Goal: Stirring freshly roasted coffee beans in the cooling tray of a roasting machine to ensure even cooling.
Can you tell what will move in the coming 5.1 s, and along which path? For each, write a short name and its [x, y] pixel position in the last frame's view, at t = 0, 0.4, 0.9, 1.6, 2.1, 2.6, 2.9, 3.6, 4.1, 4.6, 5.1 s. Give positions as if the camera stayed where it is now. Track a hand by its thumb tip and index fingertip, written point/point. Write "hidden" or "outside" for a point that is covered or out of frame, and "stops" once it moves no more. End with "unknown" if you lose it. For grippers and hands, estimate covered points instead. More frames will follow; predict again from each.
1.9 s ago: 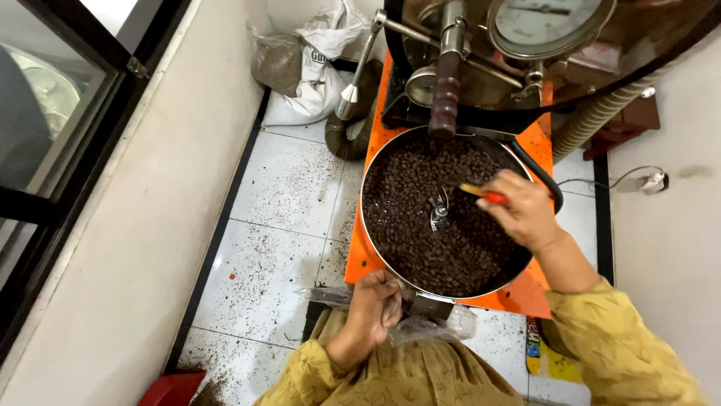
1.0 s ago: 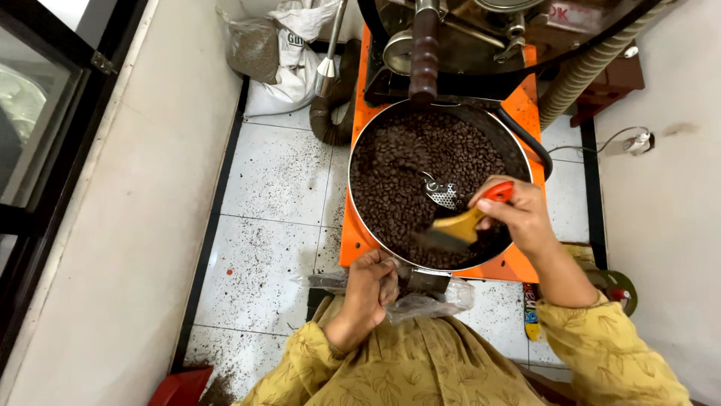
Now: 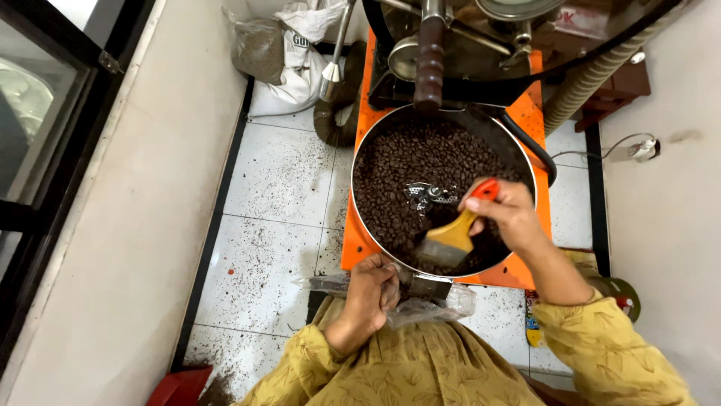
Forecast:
yellow paintbrush with red-tipped handle: [457, 229] [402, 206] [465, 172] [459, 225] [461, 223] [426, 225] [397, 195] [500, 201] [472, 218] [472, 213] [405, 226]
right hand: [467, 204]/[465, 203] [420, 227]/[414, 210] [468, 176]/[485, 177] [476, 201]/[471, 203] [477, 200]/[474, 199] [448, 239]/[437, 225] [399, 232]/[397, 226] [504, 189]/[507, 198] [492, 196]/[484, 199] [487, 196]/[483, 199] [418, 257]/[404, 239]

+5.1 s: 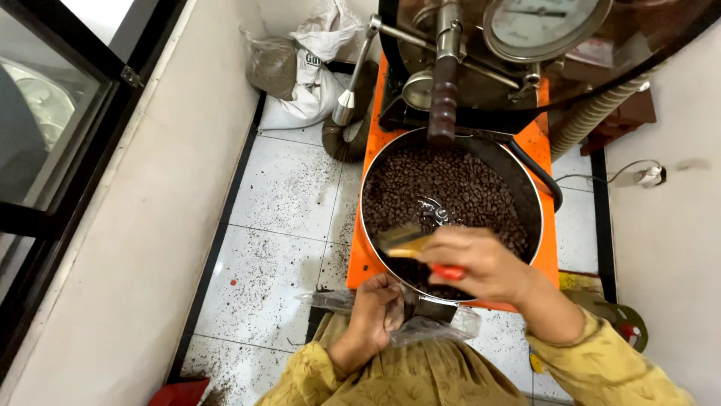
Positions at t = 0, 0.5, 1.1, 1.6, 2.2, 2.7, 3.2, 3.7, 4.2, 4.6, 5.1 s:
yellow paintbrush with red-tipped handle: [415, 248] [446, 183] [474, 248] [466, 247] [470, 243] [448, 238] [449, 184] [497, 236] [475, 242] [467, 245] [457, 242]
right hand: [426, 279]/[413, 260] [447, 196]/[436, 179] [479, 227]/[478, 235] [478, 220]/[476, 220] [484, 217]/[482, 218] [470, 242]/[461, 230] [448, 205]/[451, 200] [501, 224]/[502, 230] [486, 226]/[484, 226] [489, 218]/[483, 220] [486, 210]/[474, 213]

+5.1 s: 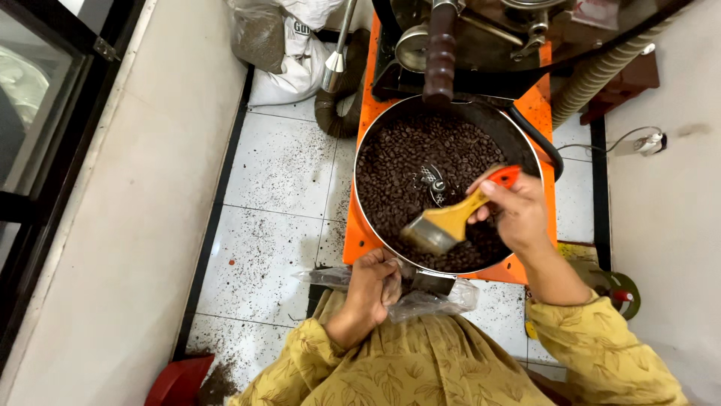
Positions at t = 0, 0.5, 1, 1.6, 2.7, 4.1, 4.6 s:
yellow paintbrush with red-tipped handle: [455, 217] [415, 156] [496, 183] [465, 232] [458, 222] [498, 213] [463, 222]
right hand: [485, 183]/[473, 186] [429, 146]/[428, 145] [503, 175]/[507, 177] [479, 215]/[472, 214] [483, 191]/[475, 193] [504, 201]/[504, 203] [488, 197]/[479, 198]

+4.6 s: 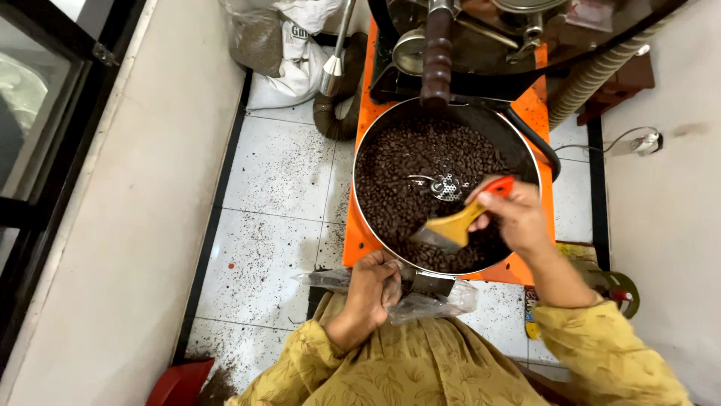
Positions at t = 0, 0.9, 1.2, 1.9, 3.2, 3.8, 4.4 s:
yellow paintbrush with red-tipped handle: [458, 222] [449, 232] [396, 191] [497, 197] [455, 228] [432, 152] [477, 219]
right hand: [482, 197]/[474, 199] [460, 212]/[455, 216] [410, 226]/[405, 204] [502, 184]/[504, 190] [474, 210]/[465, 212] [432, 167]/[430, 153] [491, 203]/[486, 203]

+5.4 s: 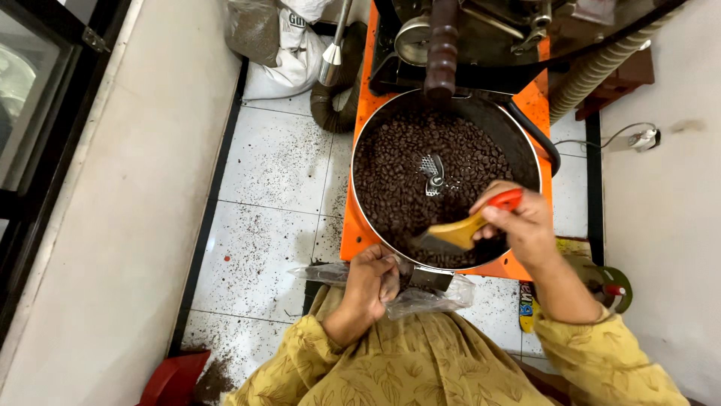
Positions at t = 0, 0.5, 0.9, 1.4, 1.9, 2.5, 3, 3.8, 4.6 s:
yellow paintbrush with red-tipped handle: [462, 229] [504, 191] [459, 217] [457, 217] [451, 216] [436, 149] [493, 210] [460, 221] [461, 221]
right hand: [486, 212]/[476, 211] [528, 156]/[528, 171] [484, 184]/[475, 188] [480, 181]/[472, 187] [477, 183]/[467, 185] [435, 167]/[425, 138] [506, 196]/[505, 203] [483, 194]/[475, 194] [466, 196]/[466, 196]

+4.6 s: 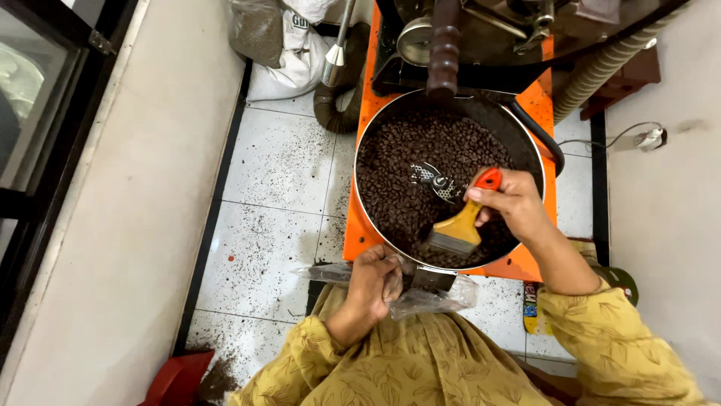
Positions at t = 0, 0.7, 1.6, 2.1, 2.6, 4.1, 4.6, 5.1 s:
yellow paintbrush with red-tipped handle: [463, 220] [430, 192] [505, 207] [458, 217] [406, 207] [460, 206] [422, 171] [488, 190]
right hand: [469, 194]/[469, 195] [451, 174]/[445, 175] [521, 193]/[516, 193] [480, 189]/[472, 196] [421, 223]/[417, 207] [498, 179]/[486, 179] [421, 207]/[420, 190] [490, 187]/[500, 186]

